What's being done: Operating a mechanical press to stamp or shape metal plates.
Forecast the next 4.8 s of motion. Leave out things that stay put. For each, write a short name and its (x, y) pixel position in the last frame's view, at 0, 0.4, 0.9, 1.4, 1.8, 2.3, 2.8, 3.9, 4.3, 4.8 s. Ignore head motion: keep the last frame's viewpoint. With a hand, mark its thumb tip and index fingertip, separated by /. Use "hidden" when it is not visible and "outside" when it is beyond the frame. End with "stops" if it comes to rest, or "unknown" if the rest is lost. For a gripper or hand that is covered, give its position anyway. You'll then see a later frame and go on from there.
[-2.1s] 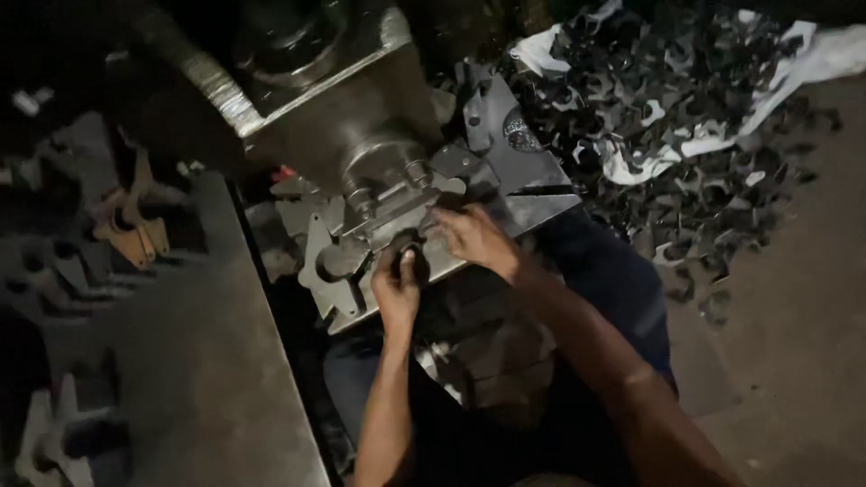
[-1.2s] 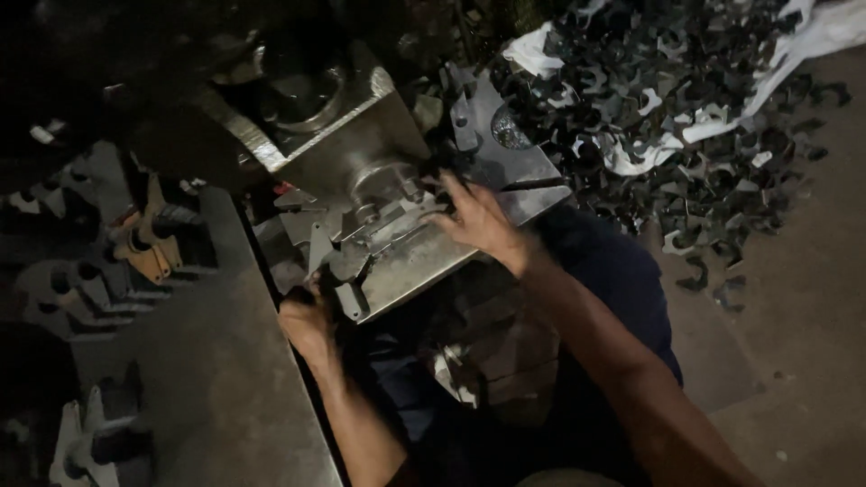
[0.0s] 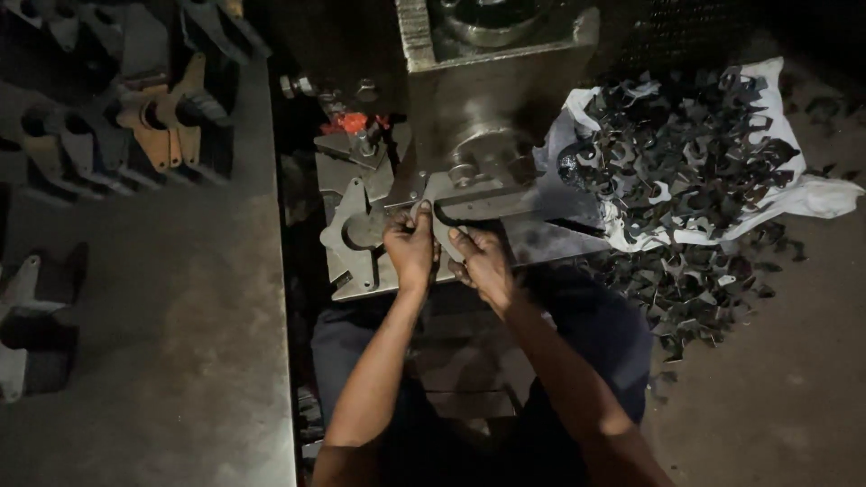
grey notched metal plate: (428, 211) (420, 213) (454, 207) (453, 242) (439, 208) (443, 210) (493, 220) hidden hidden hidden
grey notched metal plate: (334, 234) (334, 234) (334, 234) (334, 234) (334, 234) (344, 224) (338, 236) (431, 198) (429, 205) (461, 204)
left hand: (423, 204)/(413, 226) (414, 224)/(411, 227) (433, 229)/(429, 205) (443, 242)/(451, 221) (428, 246)/(427, 238) (346, 232)/(320, 236) (341, 233)/(318, 237) (427, 214)/(428, 226) (429, 226)/(425, 227) (448, 220)/(439, 196)
right hand: (452, 231)/(443, 242) (450, 222)/(441, 237) (497, 205)/(481, 215) (462, 258)/(449, 253) (476, 235)/(464, 208) (468, 227)/(482, 191) (512, 213)/(509, 202) (459, 220)/(450, 235) (458, 218)/(450, 238) (491, 217)/(479, 229)

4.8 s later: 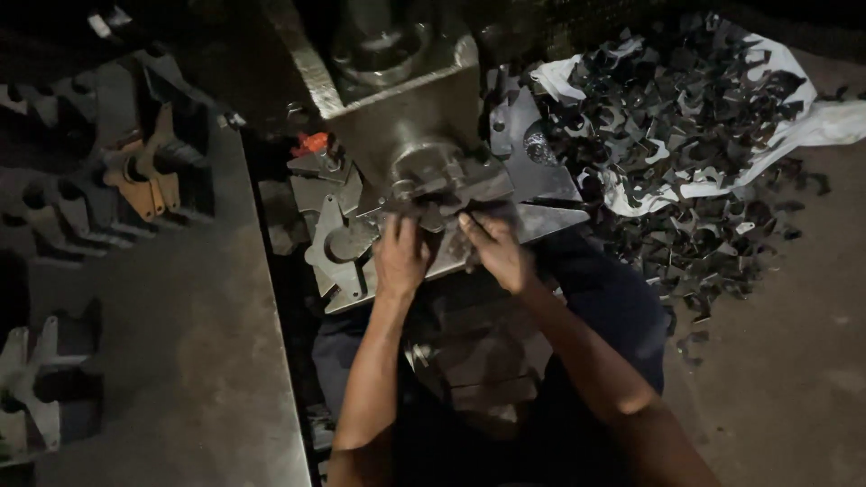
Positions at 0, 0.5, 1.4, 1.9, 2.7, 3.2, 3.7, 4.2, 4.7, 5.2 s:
grey notched metal plate: (432, 216) (442, 238) (431, 215) (465, 209) hidden hidden hidden hidden hidden hidden
grey notched metal plate: (318, 252) (318, 252) (333, 238) (352, 255) (392, 240) (388, 214) (390, 211) (430, 199) (425, 236) (433, 212)
left hand: (421, 235)/(407, 213) (421, 231)/(423, 221) (334, 244)/(319, 268) (347, 261)/(347, 276) (388, 255)/(393, 270) (391, 243)/(396, 252) (399, 241)/(399, 240) (416, 227)/(403, 199) (409, 240)/(409, 241) (420, 239)/(421, 232)
right hand: (463, 224)/(455, 237) (455, 242)/(440, 229) (459, 220)/(456, 190) (496, 195)/(486, 190) (425, 269)/(427, 286) (412, 218)/(419, 239) (416, 216)/(415, 238) (459, 202)/(444, 223) (451, 243)/(438, 240) (470, 246)/(458, 242)

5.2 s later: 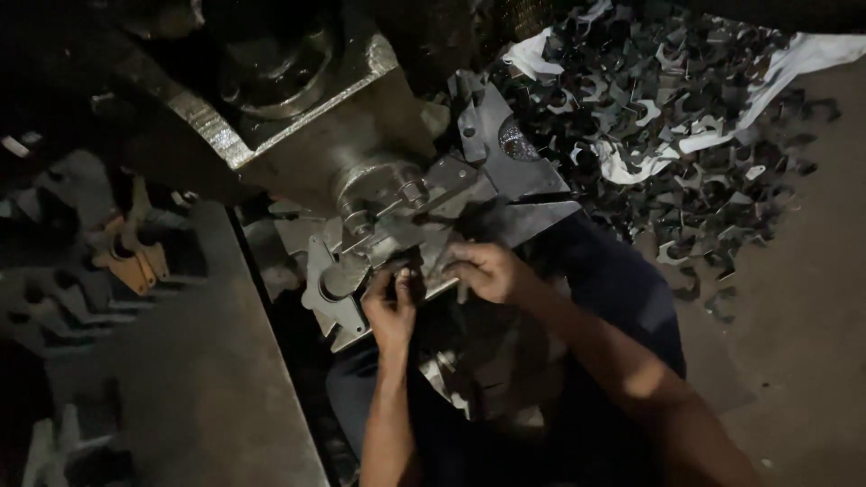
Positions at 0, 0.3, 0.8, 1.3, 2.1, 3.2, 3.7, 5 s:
grey notched metal plate: (410, 241) (396, 236) (398, 232) (387, 230) hidden hidden hidden hidden
grey notched metal plate: (313, 294) (313, 294) (313, 294) (300, 280) (372, 276) (380, 240) (404, 225) (390, 234)
grey notched metal plate: hidden hidden hidden hidden (300, 299) (300, 299) (300, 299) (309, 278)
left hand: (403, 270)/(403, 262) (407, 270)/(408, 264) (364, 282)/(359, 275) (304, 293)/(290, 318) (368, 283)/(361, 290) (380, 273)/(375, 271) (387, 254)/(369, 235) (311, 291)/(290, 308)
right hand: (453, 269)/(440, 267) (439, 238)/(425, 222) (440, 238)/(427, 224) (421, 228)/(422, 199) (507, 184)/(482, 194) (406, 251)/(407, 268) (428, 227)/(421, 241) (432, 244)/(420, 224)

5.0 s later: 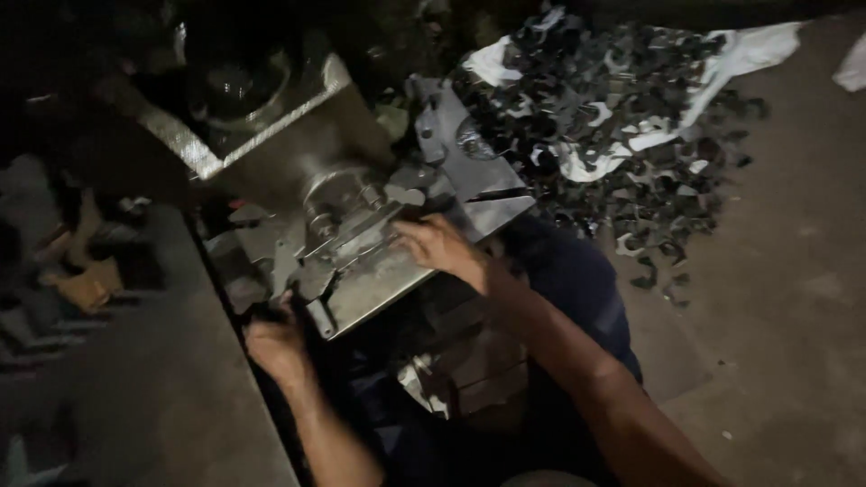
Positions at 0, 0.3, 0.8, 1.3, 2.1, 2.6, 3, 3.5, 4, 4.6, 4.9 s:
grey notched metal plate: (365, 235) (357, 236) (453, 189) hidden hidden hidden hidden hidden hidden hidden hidden
grey notched metal plate: (284, 281) (269, 290) (309, 279) (346, 249) (339, 273) (325, 257) (366, 263) (341, 237) (349, 239) (396, 199) hidden
grey notched metal plate: hidden hidden (255, 296) (255, 296) (255, 296) (255, 296) (255, 296) (255, 296) (273, 292) (264, 296) (292, 296)
left hand: (287, 294)/(266, 312) (270, 290)/(259, 321) (308, 287)/(309, 304) (341, 241)/(345, 260) (337, 296)/(316, 286) (287, 290)/(262, 281) (342, 254)/(339, 263) (360, 267)/(363, 257) (253, 295)/(228, 300) (257, 296)/(255, 309) (301, 292)/(299, 308)
right hand: (405, 241)/(393, 223) (388, 229)/(392, 186) (452, 186)/(448, 167) (383, 257)/(383, 274) (383, 265)/(353, 258) (362, 245)/(362, 226) (374, 270)/(362, 263) (383, 241)/(371, 223) (394, 242)/(378, 225) (407, 215)/(406, 201) (500, 154)/(486, 149)

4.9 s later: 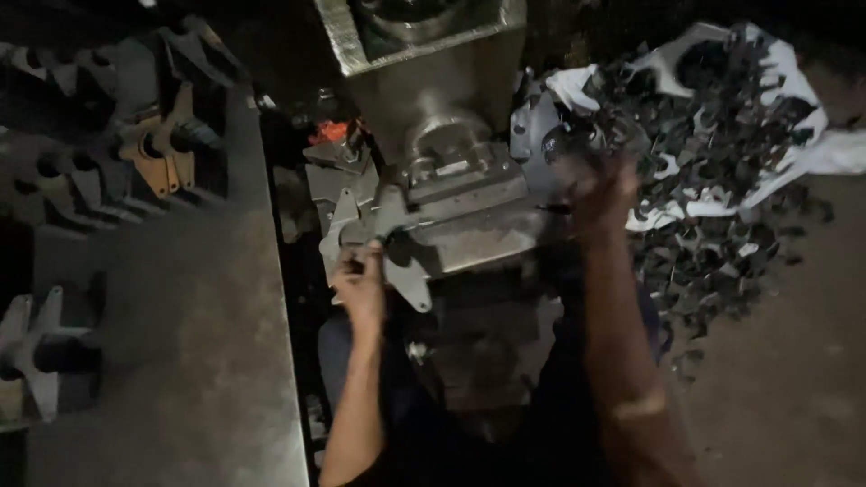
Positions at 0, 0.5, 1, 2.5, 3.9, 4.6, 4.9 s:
grey notched metal plate: (377, 246) (403, 216) (399, 208) (447, 209) hidden hidden hidden
grey notched metal plate: (332, 243) (332, 243) (332, 243) (358, 229) (418, 216) (412, 212) (435, 203)
left hand: (374, 247)/(367, 261) (391, 213)/(405, 236) (408, 234)/(402, 234) (359, 243)/(334, 239) (417, 209)/(412, 223) (411, 236)/(407, 238) (424, 224)/(407, 199)
right hand: (604, 163)/(589, 154) (442, 227)/(435, 240) (438, 220)/(435, 232) (474, 226)/(463, 217) (452, 234)/(447, 250) (445, 223)/(444, 238) (476, 203)/(458, 230)

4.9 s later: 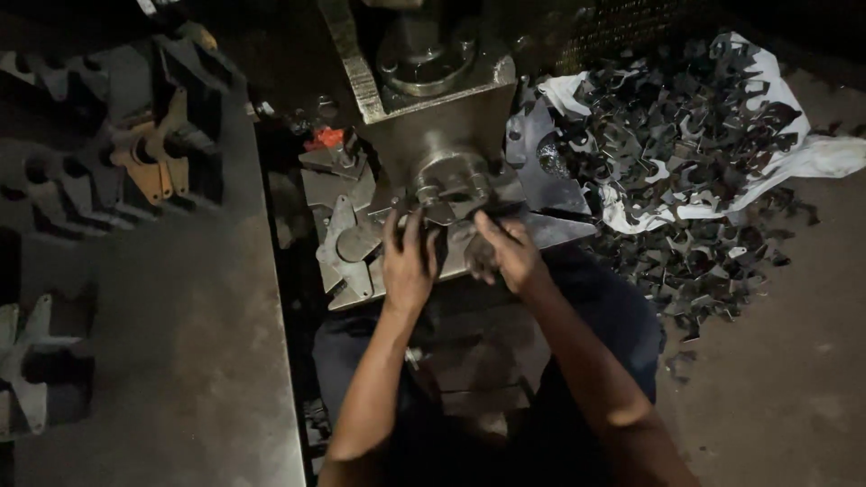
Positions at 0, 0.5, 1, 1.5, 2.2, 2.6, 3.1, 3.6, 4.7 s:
grey notched metal plate: (440, 214) (445, 233) (438, 215) (443, 210) (542, 177) hidden hidden hidden hidden
grey notched metal plate: (329, 250) (329, 250) (359, 229) (341, 230) (384, 238) (418, 213) (412, 210) (445, 209) (440, 223)
grey notched metal plate: hidden hidden hidden hidden (328, 246) (328, 246) (328, 246) (328, 246) (354, 239)
left hand: (429, 235)/(414, 210) (432, 229)/(431, 223) (358, 247)/(342, 237) (337, 242)/(318, 267) (376, 251)/(370, 257) (413, 207)/(411, 223) (407, 225)/(406, 237) (424, 236)/(410, 208) (347, 251)/(315, 246)
right hand: (482, 218)/(462, 242) (471, 247)/(462, 245) (475, 235)/(469, 217) (472, 218)/(474, 194) (582, 175)/(572, 167) (455, 235)/(441, 251) (449, 227)/(439, 246) (475, 220)/(461, 245) (472, 243)/(458, 223)

